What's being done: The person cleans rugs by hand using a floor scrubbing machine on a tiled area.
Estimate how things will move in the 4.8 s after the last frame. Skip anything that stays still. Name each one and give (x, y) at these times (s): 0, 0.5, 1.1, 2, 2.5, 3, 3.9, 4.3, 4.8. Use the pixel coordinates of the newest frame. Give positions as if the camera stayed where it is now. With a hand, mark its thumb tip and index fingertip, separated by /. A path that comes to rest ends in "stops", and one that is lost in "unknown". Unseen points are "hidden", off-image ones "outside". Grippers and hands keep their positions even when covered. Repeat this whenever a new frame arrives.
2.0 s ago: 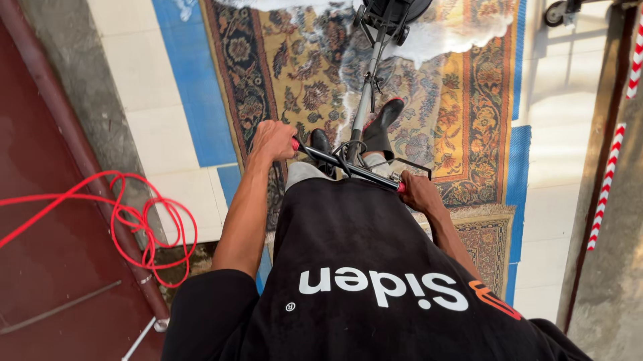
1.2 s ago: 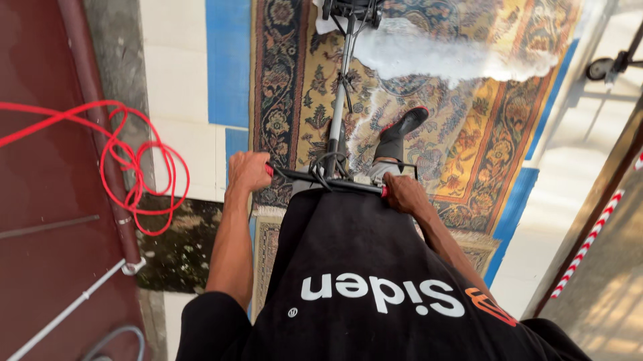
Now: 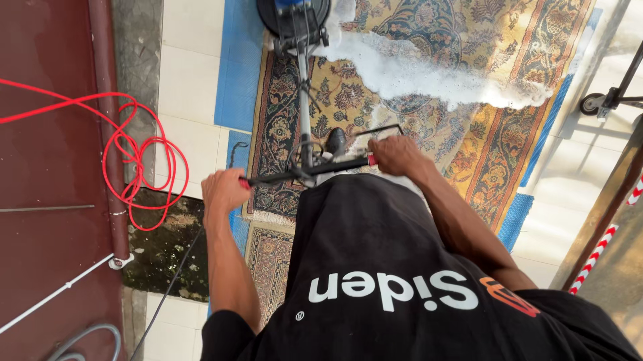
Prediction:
rotary floor scrubbing machine: (303, 86) (380, 138) (477, 164) (542, 185) (514, 198) (434, 198) (311, 201) (282, 211) (268, 223)
left hand: (248, 186)/(241, 188) (315, 239)/(306, 237) (381, 229)/(381, 224) (450, 187)/(450, 185) (418, 202)/(418, 198) (338, 213)/(339, 210) (240, 264)/(241, 262) (226, 280)/(226, 277) (221, 295)/(221, 292)
right hand: (379, 152)/(383, 156) (443, 213)/(447, 213) (502, 256)/(507, 253) (504, 270)/(509, 269) (471, 287)/(479, 284) (412, 291)/(420, 287) (353, 284)/(356, 280) (345, 282)/(344, 277) (343, 277)/(344, 277)

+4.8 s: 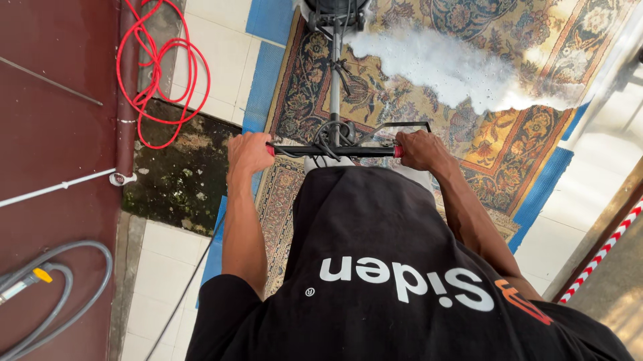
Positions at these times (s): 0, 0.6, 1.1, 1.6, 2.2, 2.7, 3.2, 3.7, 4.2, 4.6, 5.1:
rotary floor scrubbing machine: (336, 65) (400, 127) (475, 167) (545, 174) (605, 151) (565, 190) (498, 218) (432, 206) (356, 187) (314, 179) (298, 188)
left hand: (266, 153)/(266, 150) (317, 220)/(313, 219) (378, 233)/(374, 230) (437, 198)/(435, 193) (499, 131)/(497, 130) (479, 172)/(479, 170) (401, 224)/(402, 221) (339, 235)/(339, 230) (270, 234)/(270, 230) (243, 242)/(244, 239) (242, 261)/(242, 255)
right hand: (408, 152)/(408, 151) (457, 215)/(459, 210) (498, 264)/(501, 258) (519, 275)/(523, 269) (542, 245)/(545, 241) (507, 273)/(514, 269) (454, 302)/(462, 298) (418, 293)/(424, 287) (374, 270)/(379, 268) (365, 249)/(365, 246) (360, 246)/(357, 240)

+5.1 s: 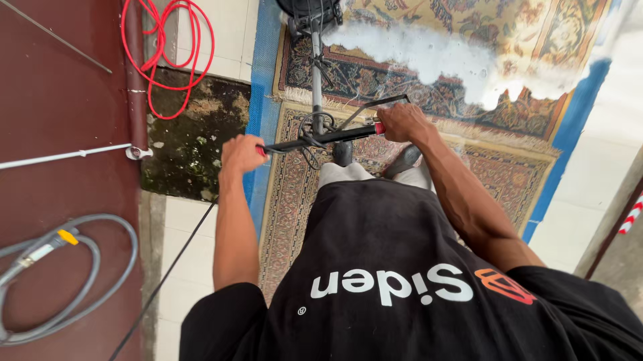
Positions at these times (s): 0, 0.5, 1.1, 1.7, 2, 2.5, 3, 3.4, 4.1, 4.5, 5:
rotary floor scrubbing machine: (316, 62) (362, 93) (449, 132) (534, 137) (570, 137) (625, 132) (575, 157) (494, 182) (423, 191) (392, 207) (343, 209)
left hand: (265, 158)/(264, 154) (312, 197)/(310, 192) (376, 232)/(374, 230) (432, 200)/(433, 197) (467, 171)/(465, 168) (526, 132)/(523, 125) (476, 151)/(474, 150) (400, 197)/(400, 192) (333, 245)/(335, 237) (323, 280)/(324, 276) (298, 284)/(298, 283)
right hand: (392, 128)/(387, 123) (435, 156)/(432, 152) (508, 208)/(513, 206) (547, 254)/(551, 244) (545, 252)/(549, 246) (576, 235)/(583, 232) (513, 257)/(520, 253) (454, 280)/(460, 277) (429, 289)/(431, 286) (432, 287)/(433, 285) (408, 267)/(408, 262)

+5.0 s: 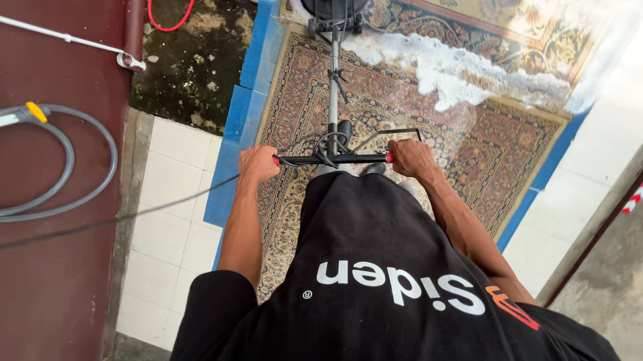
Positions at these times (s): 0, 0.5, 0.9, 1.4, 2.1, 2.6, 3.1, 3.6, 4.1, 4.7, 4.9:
rotary floor scrubbing machine: (335, 74) (291, 61) (303, 82) (368, 139) (464, 187) (525, 162) (553, 108) (534, 141) (477, 166) (352, 167) (314, 164)
left hand: (275, 160)/(275, 161) (238, 156)/(237, 157) (239, 187)/(241, 186) (287, 226)/(286, 223) (359, 210)/(361, 206) (414, 154)/(415, 150) (437, 93)/(437, 92) (431, 145)/(431, 141) (375, 193)/(375, 188) (274, 227)/(267, 223) (241, 235)/(242, 231)
right hand: (398, 158)/(399, 153) (366, 132)/(368, 131) (368, 165)/(371, 155) (414, 231)/(419, 222) (454, 290)/(459, 283) (481, 262)/(485, 257) (490, 218)/(498, 216) (500, 245)/(503, 243) (462, 264)/(465, 262) (378, 255)/(381, 250) (357, 245)/(358, 242)

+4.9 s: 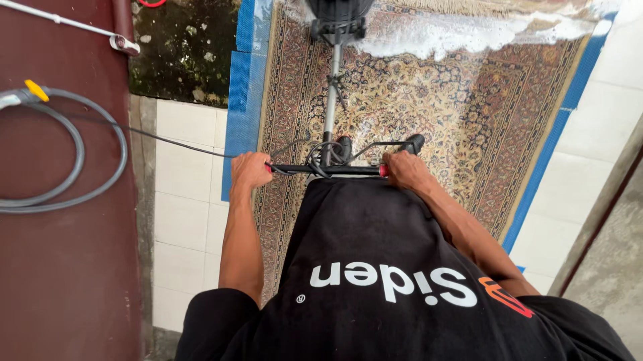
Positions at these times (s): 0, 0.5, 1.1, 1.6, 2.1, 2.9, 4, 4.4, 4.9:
rotary floor scrubbing machine: (334, 80) (294, 89) (370, 112) (491, 135) (570, 149) (488, 177) (305, 190) (279, 191) (312, 228)
left hand: (266, 171)/(266, 168) (231, 175)/(235, 173) (289, 195)/(290, 192) (384, 186)/(385, 181) (462, 151)/(462, 146) (386, 178)/(388, 172) (241, 254)/(245, 250) (225, 263)/(225, 263) (247, 305)/(251, 300)
right hand: (391, 168)/(392, 165) (368, 156)/(368, 153) (427, 195)/(429, 190) (506, 238)/(508, 233) (542, 248)/(544, 241) (448, 268)/(454, 263) (358, 266)/(357, 260) (346, 255)/(347, 249) (369, 297)/(370, 292)

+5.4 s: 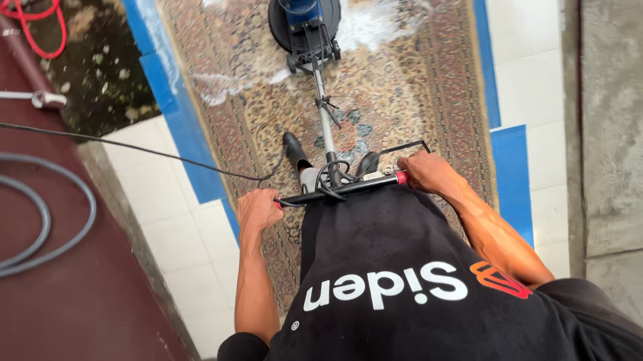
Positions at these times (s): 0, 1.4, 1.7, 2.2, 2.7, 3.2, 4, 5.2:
rotary floor scrubbing machine: (323, 101) (379, 117) (324, 149) (248, 199) (201, 225) (208, 237) (364, 224) (411, 225)
left hand: (274, 206)/(274, 203) (296, 169)/(296, 165) (256, 210)/(256, 205) (209, 273)/(208, 272) (181, 304)/(184, 302) (193, 319)/(194, 319) (316, 310)/(315, 304) (334, 260)/(331, 256)
right hand: (407, 173)/(408, 168) (402, 220)/(407, 211) (366, 241)/(369, 235) (324, 260)/(320, 251) (286, 256)/(284, 249) (293, 264)/(293, 259) (438, 289)/(434, 282) (434, 305)/(438, 298)

